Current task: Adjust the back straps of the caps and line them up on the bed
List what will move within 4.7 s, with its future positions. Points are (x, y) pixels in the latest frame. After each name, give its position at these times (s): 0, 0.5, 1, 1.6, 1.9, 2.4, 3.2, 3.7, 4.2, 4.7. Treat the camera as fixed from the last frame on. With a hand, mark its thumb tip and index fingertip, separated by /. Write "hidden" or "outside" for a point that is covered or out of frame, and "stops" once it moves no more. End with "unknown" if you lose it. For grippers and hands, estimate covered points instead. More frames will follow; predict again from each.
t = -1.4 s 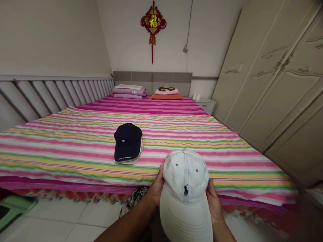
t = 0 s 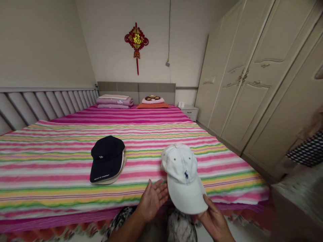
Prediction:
white baseball cap: (183, 175) (193, 150) (196, 154) (193, 157) stops
navy baseball cap: (107, 159) (107, 159) (107, 159) (107, 159) (107, 159) (107, 159) (107, 157) (103, 144) (146, 179) (152, 214)
right hand: (202, 192)/(198, 186) (205, 161)/(203, 156) (210, 162)/(208, 162) (201, 170)/(200, 170) (180, 191)/(181, 192) (166, 221)/(164, 225) (167, 224)/(164, 227) (164, 224)/(163, 227) (162, 177)/(155, 167) (157, 199)/(154, 186)

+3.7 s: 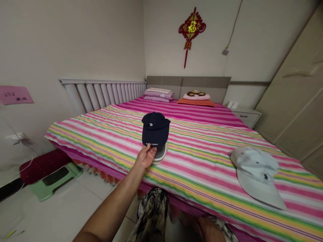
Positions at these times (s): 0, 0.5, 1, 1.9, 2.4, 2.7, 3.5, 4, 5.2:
navy baseball cap: (155, 129) (194, 174) (199, 210) (193, 219) (193, 224) (195, 221) (190, 217) (187, 228) (186, 234)
left hand: (150, 144)/(149, 143) (176, 200)/(177, 193) (163, 172)/(178, 179) (174, 182)/(182, 166) (177, 184)/(184, 172) (176, 184)/(181, 170) (175, 182)/(179, 173) (182, 195)/(185, 182) (187, 201)/(188, 189)
right hand: (199, 224)/(197, 226) (223, 182)/(208, 166) (212, 199)/(205, 185) (218, 201)/(219, 202) (237, 197)/(220, 200) (247, 197)/(216, 194) (221, 202)/(214, 195) (228, 201)/(218, 200) (224, 203)/(215, 197)

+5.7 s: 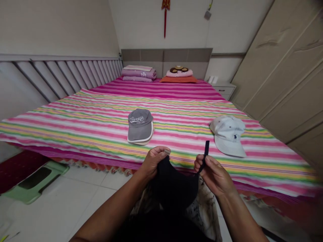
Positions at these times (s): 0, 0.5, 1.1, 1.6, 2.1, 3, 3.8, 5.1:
navy baseball cap: (175, 185) (175, 189) (174, 188) (174, 188) (173, 189) (173, 192) (173, 192) (173, 195)
left hand: (167, 153)/(168, 151) (168, 153)/(172, 153) (169, 156)/(171, 154) (170, 157)/(171, 155) (170, 159)/(173, 156) (174, 163)/(176, 158) (172, 163)/(175, 157) (174, 163)/(176, 160)
right hand: (206, 158)/(200, 157) (190, 158)/(194, 166) (183, 159)/(188, 168) (182, 159)/(186, 167) (180, 162)/(181, 169) (178, 163)/(181, 170) (177, 162)/(179, 170) (177, 165)/(182, 165)

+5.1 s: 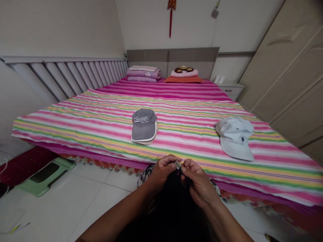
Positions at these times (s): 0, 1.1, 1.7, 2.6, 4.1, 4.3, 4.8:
navy baseball cap: (176, 196) (177, 197) (180, 198) (194, 207) (191, 209) stops
left hand: (177, 164)/(180, 161) (179, 166)/(176, 161) (179, 164)/(179, 163) (185, 160)/(183, 165) (181, 166)/(183, 172) (185, 173)/(184, 176) (183, 169)/(177, 175)
right hand: (181, 166)/(186, 166) (178, 170)/(182, 162) (183, 169)/(180, 166) (202, 165)/(204, 173) (183, 178)/(185, 176) (191, 161)/(185, 169) (201, 164)/(198, 177)

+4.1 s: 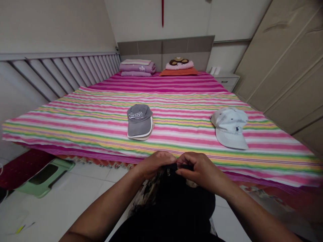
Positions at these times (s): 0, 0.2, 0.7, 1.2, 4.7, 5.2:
navy baseball cap: (185, 199) (184, 200) (184, 198) (183, 198) hidden (184, 173)
left hand: (176, 159)/(177, 164) (179, 166)/(179, 169) (177, 161)/(172, 168) (176, 163)/(174, 167) unknown
right hand: (177, 170)/(180, 168) (185, 154)/(180, 162) (195, 156)/(192, 168) (195, 169)/(199, 172) unknown

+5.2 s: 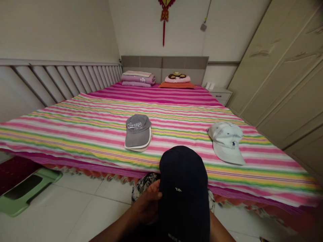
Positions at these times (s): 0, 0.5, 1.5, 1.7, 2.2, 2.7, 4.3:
navy baseball cap: (184, 192) (176, 179) (197, 133) (197, 134) (198, 137) stops
left hand: (163, 196)/(168, 182) (160, 182)/(164, 167) (191, 136)/(189, 131) (189, 137)/(187, 133) (190, 141)/(187, 137) (176, 150)/(175, 146) (115, 147)/(116, 150)

